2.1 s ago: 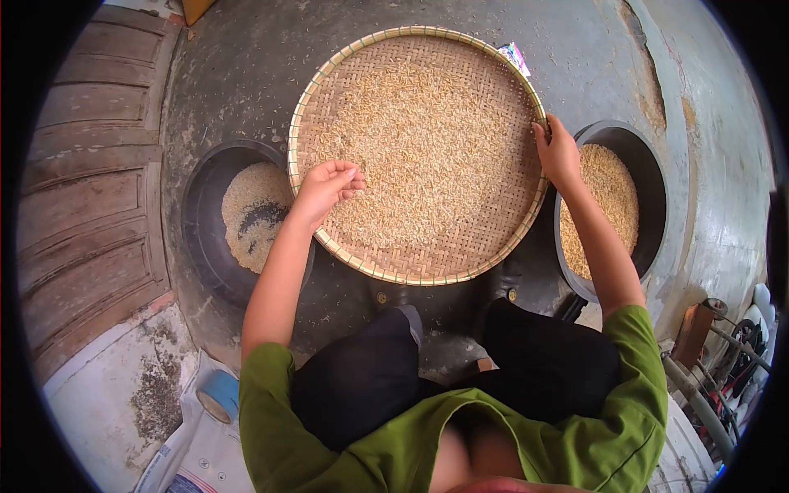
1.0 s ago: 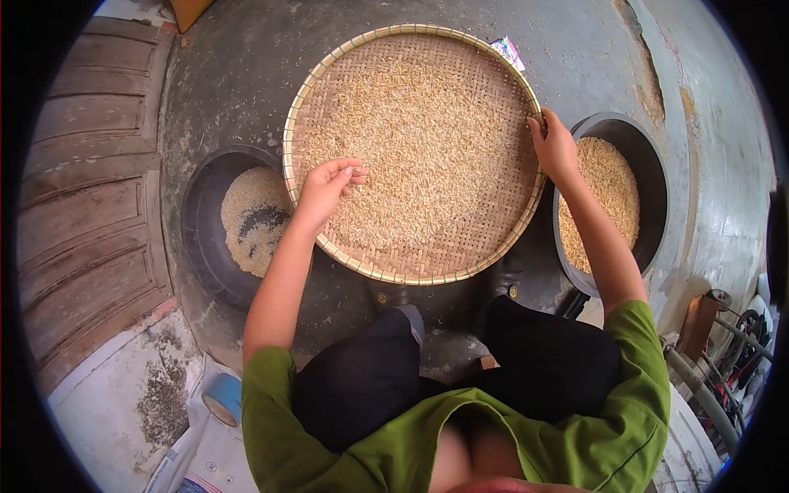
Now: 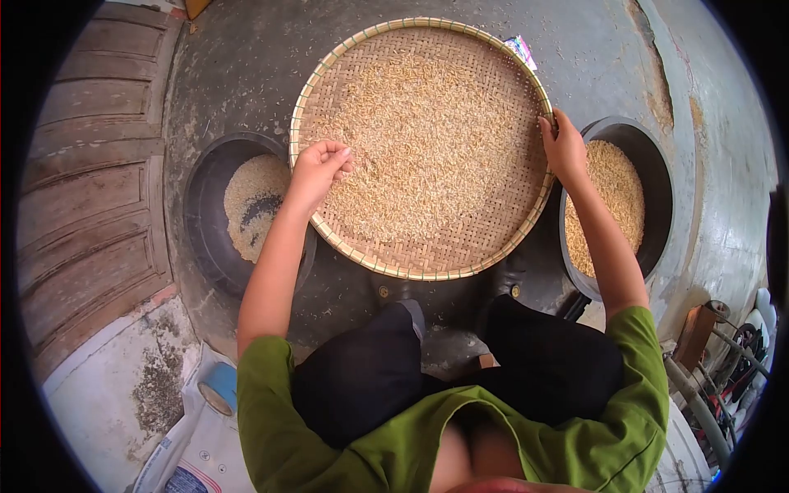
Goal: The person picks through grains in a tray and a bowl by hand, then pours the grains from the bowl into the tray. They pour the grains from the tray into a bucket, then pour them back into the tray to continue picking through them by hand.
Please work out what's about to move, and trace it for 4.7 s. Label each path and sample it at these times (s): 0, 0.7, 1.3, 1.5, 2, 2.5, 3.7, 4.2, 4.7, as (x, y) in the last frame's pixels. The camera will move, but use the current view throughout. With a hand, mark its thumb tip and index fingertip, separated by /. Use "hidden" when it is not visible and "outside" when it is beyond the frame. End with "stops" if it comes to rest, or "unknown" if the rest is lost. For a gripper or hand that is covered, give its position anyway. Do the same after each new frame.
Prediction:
left hand: (349, 152)/(351, 151) (339, 188)/(338, 180) (330, 169)/(340, 171) (348, 142)/(357, 153) (351, 168)/(346, 160) (355, 185)/(348, 182) (400, 122)/(431, 125) (352, 184)/(346, 174) (349, 189)/(349, 184)

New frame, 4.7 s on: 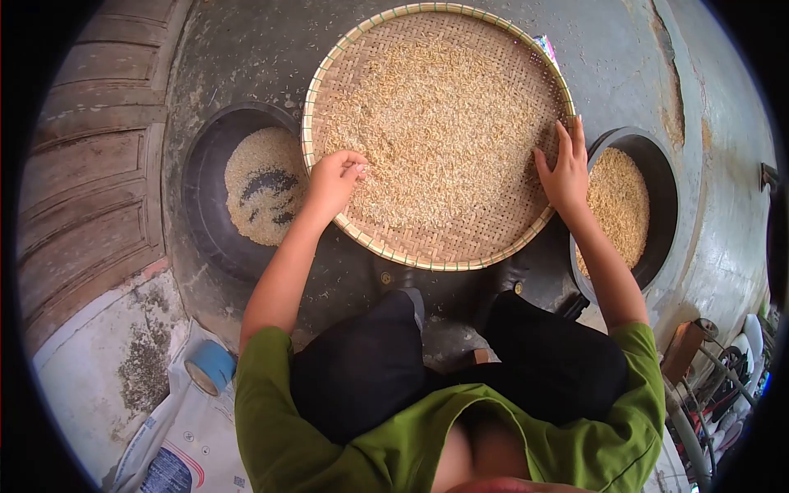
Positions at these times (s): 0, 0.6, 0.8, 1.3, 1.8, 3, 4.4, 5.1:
left hand: (363, 169)/(364, 164) (370, 128)/(395, 133) (481, 89)/(518, 106) (375, 179)/(365, 165) (363, 158)/(369, 153) (358, 153)/(368, 149) (364, 148)/(371, 144) (363, 148)/(369, 143)

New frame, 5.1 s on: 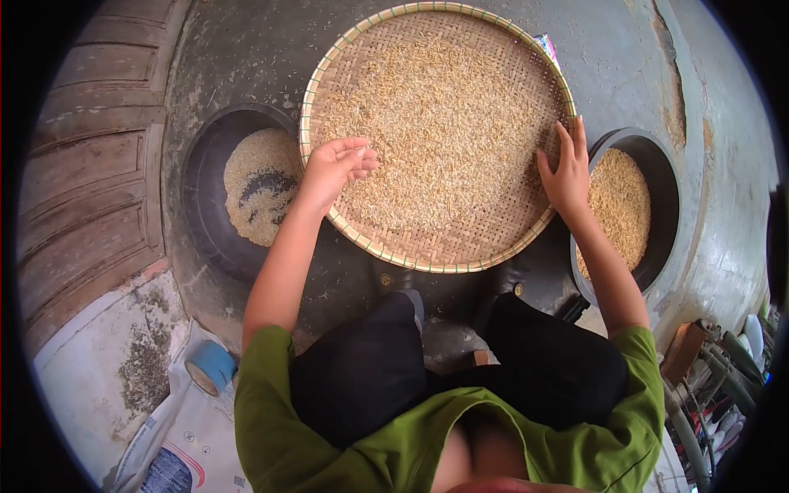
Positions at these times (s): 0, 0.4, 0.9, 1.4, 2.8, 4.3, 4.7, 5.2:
left hand: (361, 150)/(367, 144) (371, 129)/(373, 124) (482, 236)/(490, 220) (321, 269)/(325, 260) (328, 141)/(334, 144) (637, 180)/(625, 178) (424, 154)/(425, 138) (419, 147)/(425, 143)
right hand: (543, 151)/(561, 124) (543, 152)/(560, 124) (540, 154)/(561, 128) (555, 189)/(567, 158) (563, 148)/(566, 121) (567, 152)/(573, 126) stops

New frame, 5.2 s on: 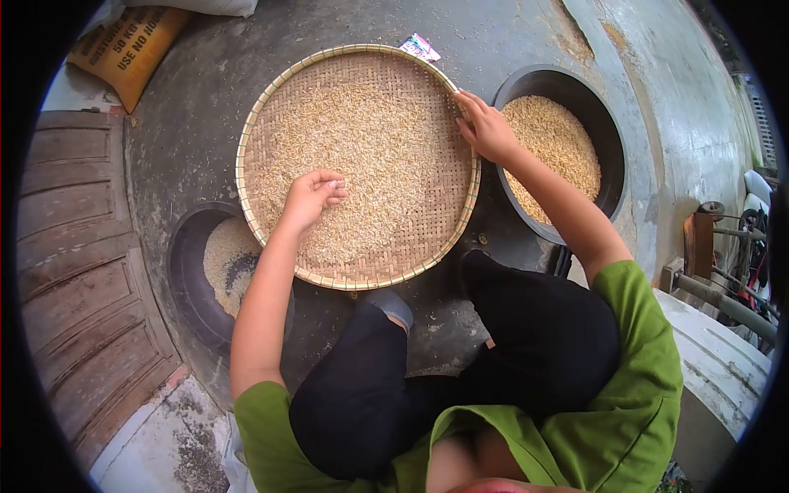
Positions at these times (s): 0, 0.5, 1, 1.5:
left hand: (334, 184)/(339, 179) (334, 181)/(339, 179) (490, 115)/(507, 123) (387, 205)/(390, 200)
right hand: (461, 121)/(458, 94) (461, 121)/(458, 94) (463, 124)/(462, 95) (601, 203)/(598, 204)

